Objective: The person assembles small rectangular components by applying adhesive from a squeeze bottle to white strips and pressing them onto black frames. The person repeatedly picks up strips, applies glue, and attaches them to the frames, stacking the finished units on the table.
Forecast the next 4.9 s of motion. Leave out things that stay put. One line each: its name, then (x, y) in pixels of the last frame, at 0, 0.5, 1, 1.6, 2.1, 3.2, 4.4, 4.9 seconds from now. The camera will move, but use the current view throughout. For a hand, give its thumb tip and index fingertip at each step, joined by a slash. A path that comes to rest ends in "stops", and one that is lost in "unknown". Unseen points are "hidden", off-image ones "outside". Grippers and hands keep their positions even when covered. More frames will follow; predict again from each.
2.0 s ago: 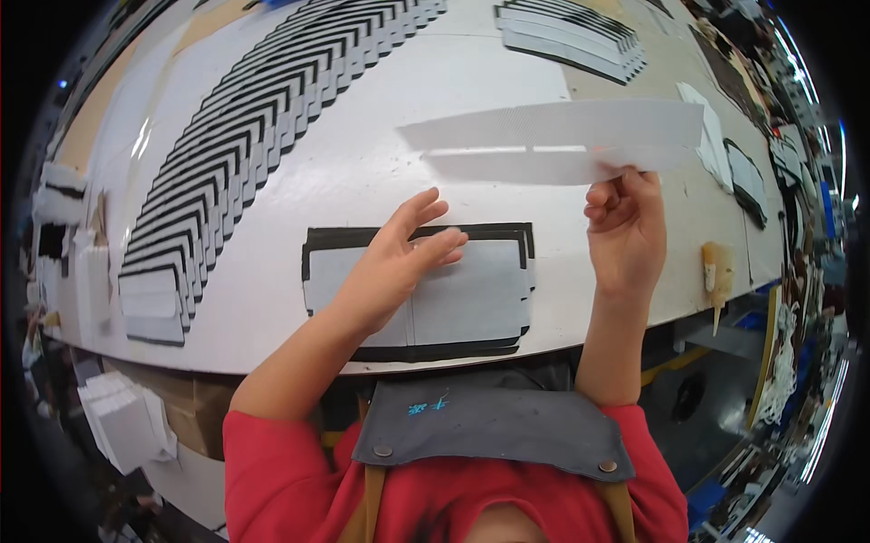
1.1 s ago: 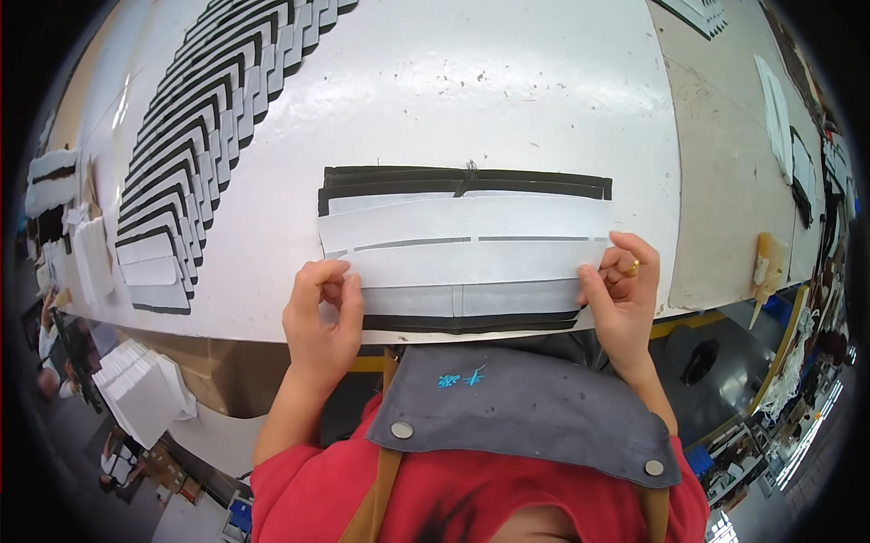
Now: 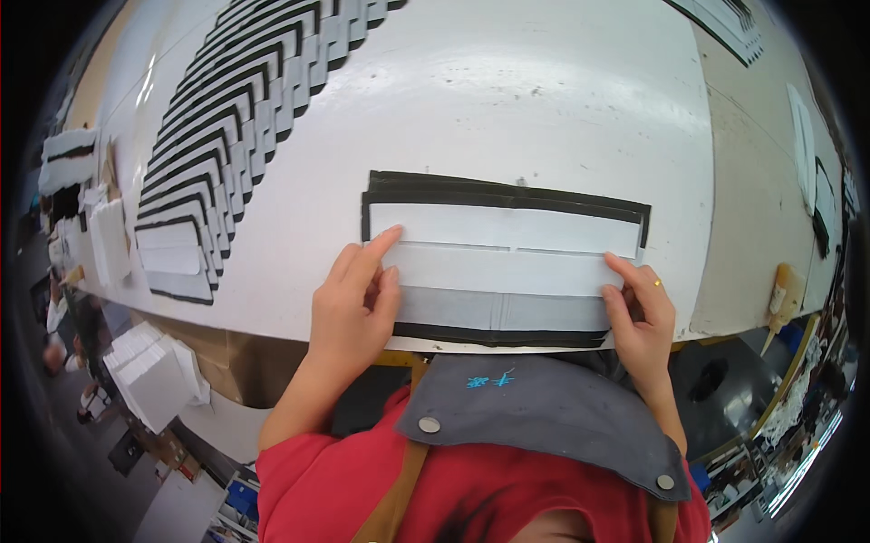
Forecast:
white slotted strip: (510, 248) (504, 250) (505, 248) (508, 254) (518, 250) (509, 248) (604, 124) outside
gray panel with black border: (504, 270) (504, 270) (504, 270) (504, 271) (505, 270) (502, 270) (585, 143) (679, 3)
left hand: (386, 274)/(397, 230) (378, 274)/(391, 234) (468, 280)/(478, 272) (468, 285)/(487, 270) (465, 276)/(501, 259) (369, 235)/(367, 191) (468, 54)/(435, 17) outside
right hand: (606, 291)/(606, 257) (603, 291)/(604, 252) (550, 221)/(554, 207) (554, 226)/(546, 225) (551, 214)/(547, 202) (562, 204)/(559, 193) (674, 167)/(674, 153) (727, 23)/(735, 25)

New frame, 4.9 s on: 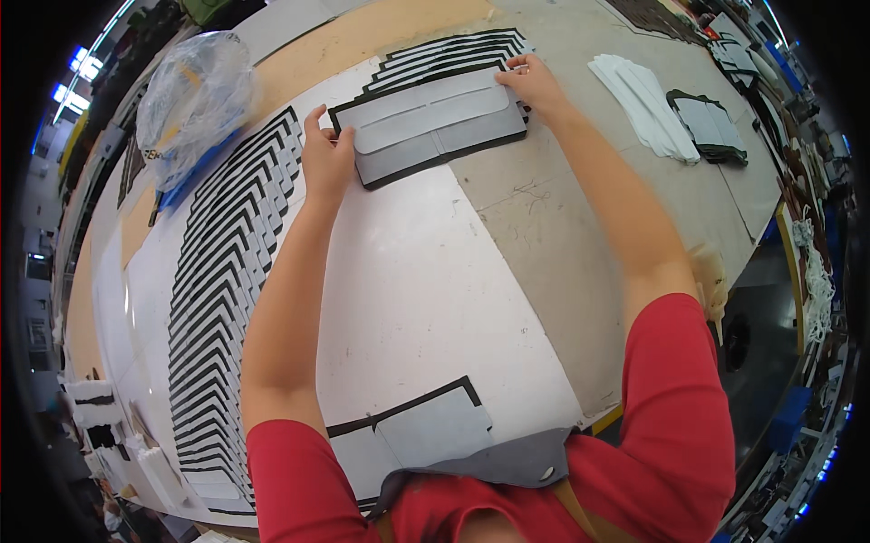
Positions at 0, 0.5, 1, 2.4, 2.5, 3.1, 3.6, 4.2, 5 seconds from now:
white slotted strip: hidden hidden hidden (636, 102) (648, 97) (706, 219) (581, 294) (522, 291) (556, 338)
white slotted strip: hidden hidden hidden (641, 103) (653, 99) (724, 232) (620, 322) (711, 265) (645, 325)
white slotted strip: hidden hidden hidden (637, 102) (649, 98) (710, 222) (597, 300) (706, 259) (619, 300)
white slotted strip: hidden hidden hidden (637, 102) (649, 98) (710, 222) (597, 300) (706, 259) (622, 300)
left hand: (350, 131)/(326, 113) (348, 140)/(322, 119) (315, 143)/(310, 133) (655, 153)/(650, 137) (657, 151)/(651, 137) (682, 249)/(678, 229) (583, 327)/(578, 316) (506, 324)/(495, 315) (609, 344)/(591, 328)
right hand: (494, 79)/(507, 68) (487, 87)/(497, 73) (534, 83)/(530, 70) (668, 125)/(663, 126) (680, 125)/(673, 125) (716, 264)/(716, 263) (594, 336)/(583, 340) (731, 283)/(724, 270) (638, 328)/(633, 318)

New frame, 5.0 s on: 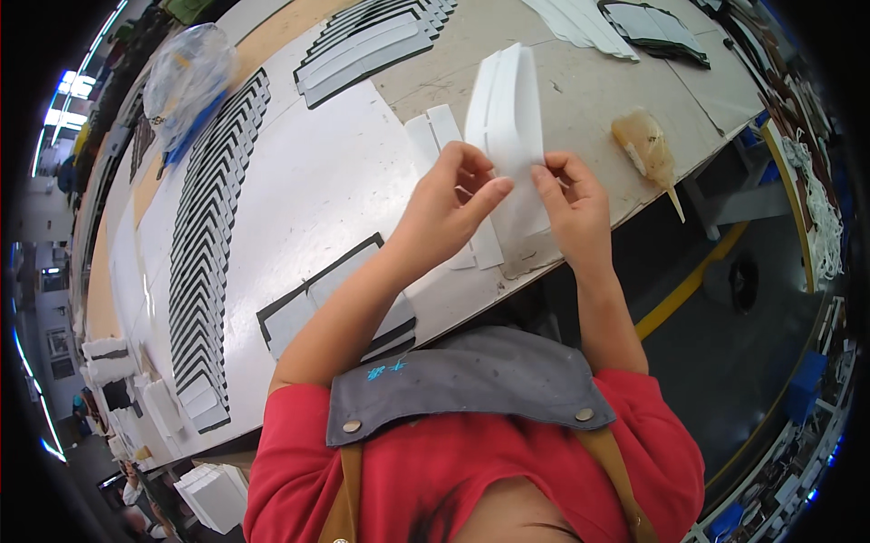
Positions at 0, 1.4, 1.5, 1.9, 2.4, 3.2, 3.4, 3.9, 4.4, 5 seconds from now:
white slotted strip: (503, 140) (400, 130) (414, 134) (460, 135) (459, 141) (507, 116) (417, 118) (565, 123) stops
white slotted strip: (507, 140) (399, 131) (413, 134) (458, 135) (488, 142) (536, 114) (663, 106) (617, 85) (558, 66) (612, 118)
amber glue squeeze bottle: (644, 148) (644, 148) (644, 148) (644, 148) (644, 148) (644, 148) (644, 148) (644, 148) (644, 148) (711, 172)
left hand: (499, 182)/(480, 171) (387, 141)/(405, 140) (415, 148)/(425, 145) (464, 170)/(467, 159) (453, 169)/(457, 168) (494, 143)/(497, 141) (387, 126)/(393, 123) (558, 130)/(535, 112) (566, 72)/(568, 78) (623, 127)/(598, 108)
right hand: (538, 170)/(534, 164) (500, 192)/(499, 172) (492, 190)/(498, 175) (476, 197)/(487, 176) (532, 157)/(528, 155) (587, 129)/(581, 126) (688, 104)/(680, 100) (670, 31)/(673, 23) (592, 111)/(594, 89) (728, 163)/(713, 154)

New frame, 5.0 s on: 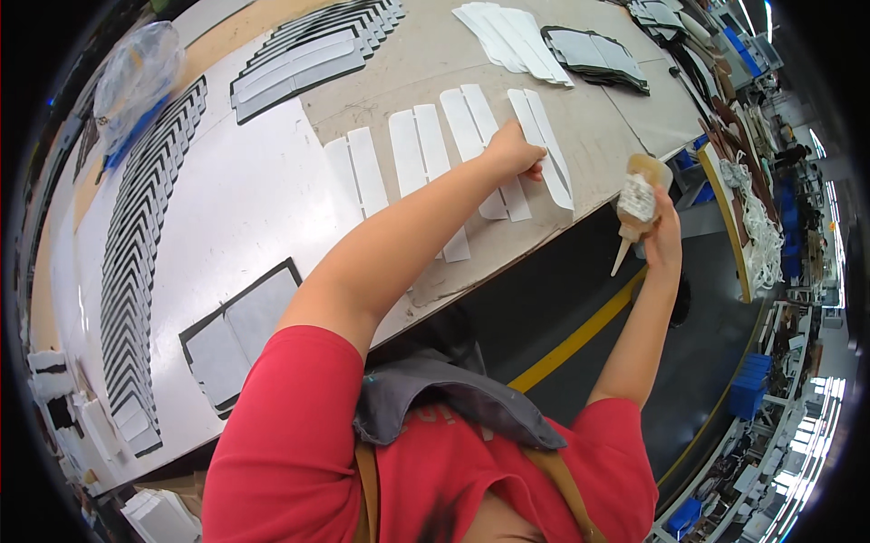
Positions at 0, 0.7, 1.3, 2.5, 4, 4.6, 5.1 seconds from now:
amber glue squeeze bottle: (640, 197) (567, 132) (396, 82) (417, 136) (431, 136) (450, 219) (402, 89)
left hand: (549, 153)/(527, 133) (335, 193)/(339, 178) (344, 205)/(346, 188) stops
right hand: (659, 187)/(644, 180) (608, 130)/(562, 122) (407, 64)/(411, 64) (425, 124)/(432, 120) (439, 131)/(445, 126) (439, 270)/(451, 175) (404, 73)/(415, 64)

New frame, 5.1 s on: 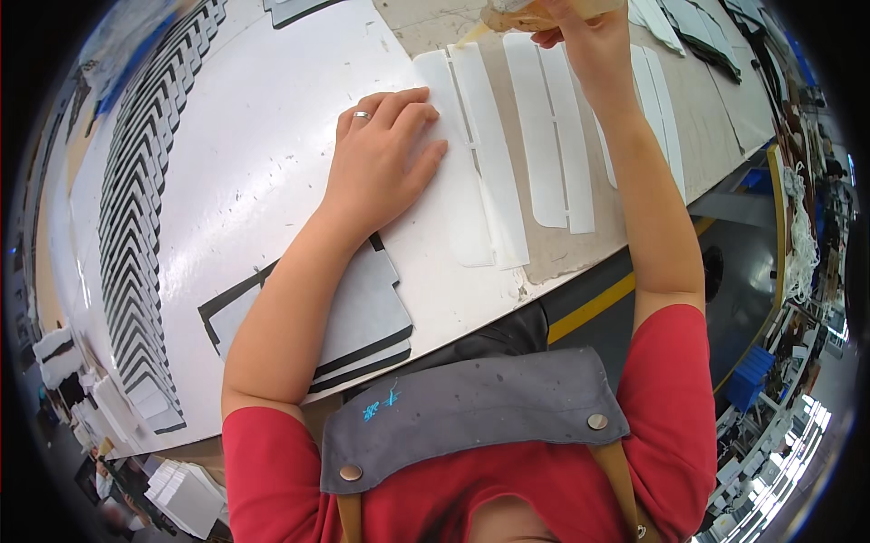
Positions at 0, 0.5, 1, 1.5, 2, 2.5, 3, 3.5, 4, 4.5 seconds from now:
amber glue squeeze bottle: (551, 7) (580, 25) (613, 135) (640, 31) (619, 21) (644, 103) (641, 34) (631, 41) (676, 190) (691, 78)
left hand: (432, 145)/(428, 120) (430, 144)/(434, 118) (428, 140)/(434, 113) (436, 135)/(433, 117) (518, 164)/(525, 138) stops
right hand: outside (587, 10)/(582, 8) (616, 138)/(605, 118) (661, 20)/(640, 15) (632, 2)/(617, 3) (657, 103)/(635, 93) (661, 16)/(644, 11) (644, 29)/(628, 25) (653, 232)/(683, 145) (701, 78)/(690, 57)

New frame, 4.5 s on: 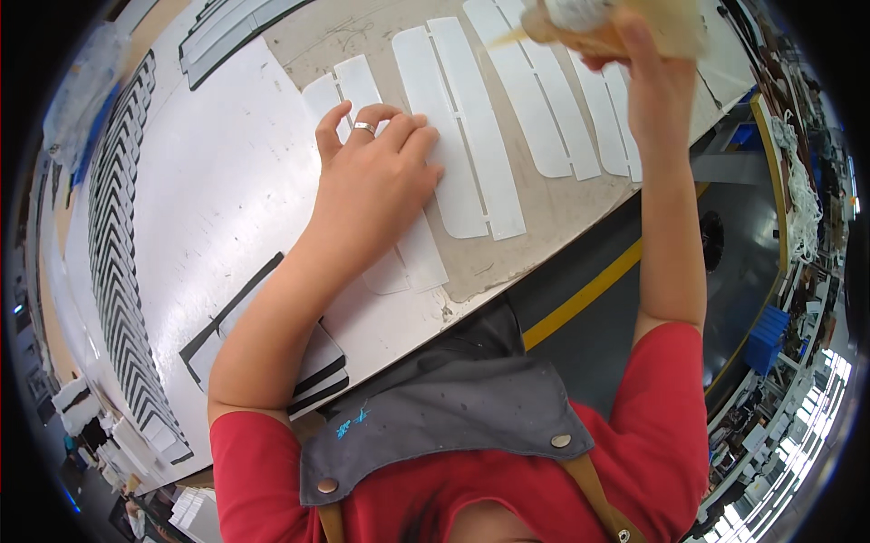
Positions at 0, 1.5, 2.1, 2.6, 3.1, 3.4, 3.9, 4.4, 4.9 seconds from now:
amber glue squeeze bottle: (612, 22) (658, 53) outside (600, 5) (649, 86) (628, 4) outside (644, 96) (691, 122)
left hand: (424, 169)/(427, 140) (427, 147)/(424, 125) (513, 151)/(521, 126) (508, 147)/(523, 122) (512, 145)/(519, 124) (510, 154)/(517, 130) (507, 160)/(516, 132) (504, 152)/(515, 126) (506, 152)/(516, 125)
right hand: (619, 17)/outside (678, 61)/(641, 47) outside outside (675, 76)/(641, 66) outside outside (654, 102)/(639, 77) (685, 146)/(702, 81)

